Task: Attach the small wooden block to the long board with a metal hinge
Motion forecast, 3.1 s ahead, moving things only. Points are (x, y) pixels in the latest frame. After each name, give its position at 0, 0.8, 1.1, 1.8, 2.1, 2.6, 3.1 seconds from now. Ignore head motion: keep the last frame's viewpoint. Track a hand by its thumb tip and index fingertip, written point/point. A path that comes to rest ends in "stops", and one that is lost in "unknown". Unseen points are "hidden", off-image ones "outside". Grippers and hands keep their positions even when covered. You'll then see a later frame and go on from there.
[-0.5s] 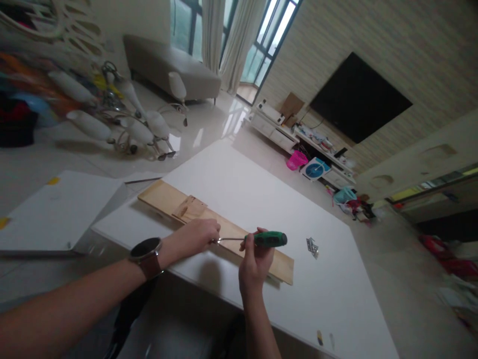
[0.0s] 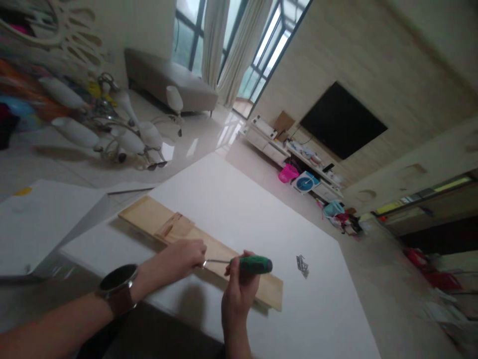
green-handled screwdriver: (243, 263) (253, 264) (255, 266) (250, 267) (244, 266) (236, 264) (232, 252)
right hand: (234, 263)/(241, 260) (245, 257)/(251, 256) (247, 258)/(254, 257) (236, 262)/(245, 254) (231, 262)/(240, 252) (224, 262)/(230, 254) (221, 256)/(226, 249)

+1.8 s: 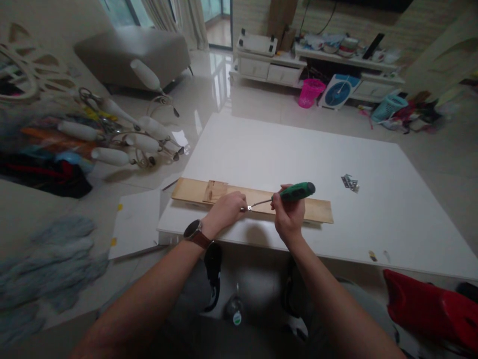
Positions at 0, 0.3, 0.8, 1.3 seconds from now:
green-handled screwdriver: (288, 194) (282, 196) (273, 196) (265, 188)
right hand: (273, 195)/(280, 186) (268, 196)/(274, 186) (261, 197)/(265, 190) (256, 194)/(259, 187)

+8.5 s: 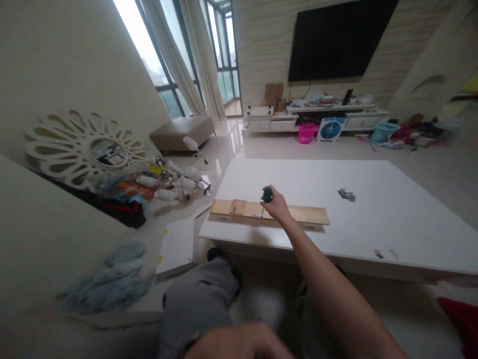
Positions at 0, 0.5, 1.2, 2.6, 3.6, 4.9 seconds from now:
right hand: (263, 203)/(262, 192) (262, 190)/(265, 189) (262, 190)/(265, 188) (258, 191)/(267, 191) (262, 189)/(263, 185) (263, 190)/(262, 187)

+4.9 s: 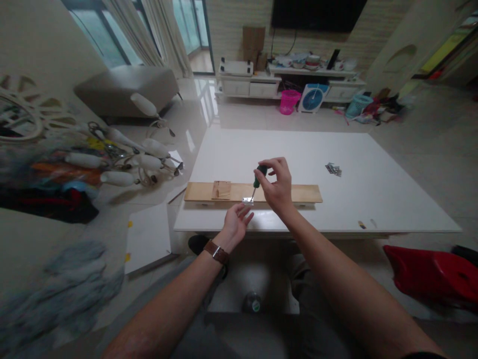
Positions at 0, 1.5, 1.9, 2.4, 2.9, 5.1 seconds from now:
right hand: (258, 170)/(257, 165) (262, 172)/(256, 164) (262, 172)/(256, 164) (262, 172)/(254, 163) (261, 172)/(254, 163) (259, 170)/(264, 156)

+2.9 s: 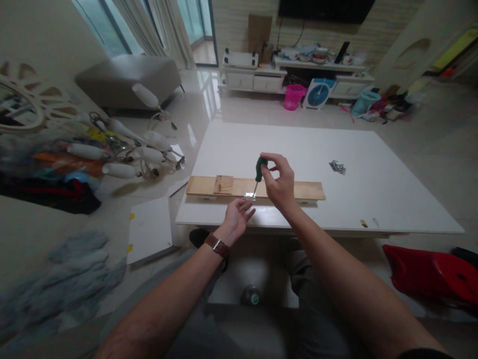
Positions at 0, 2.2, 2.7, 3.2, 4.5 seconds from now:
right hand: (265, 167)/(259, 157) (262, 164)/(268, 150) (263, 165)/(266, 150) (266, 163)/(263, 154) (263, 166)/(261, 159)

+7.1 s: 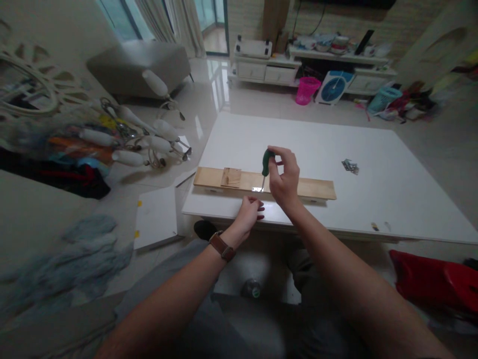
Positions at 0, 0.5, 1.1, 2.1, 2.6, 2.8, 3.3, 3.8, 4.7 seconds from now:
right hand: (272, 160)/(265, 150) (274, 158)/(273, 151) (274, 159)/(272, 151) (272, 159)/(270, 152) (271, 159)/(270, 153) (275, 159)/(269, 150) (275, 159)/(270, 151) (272, 159)/(269, 152) (272, 158)/(273, 156)

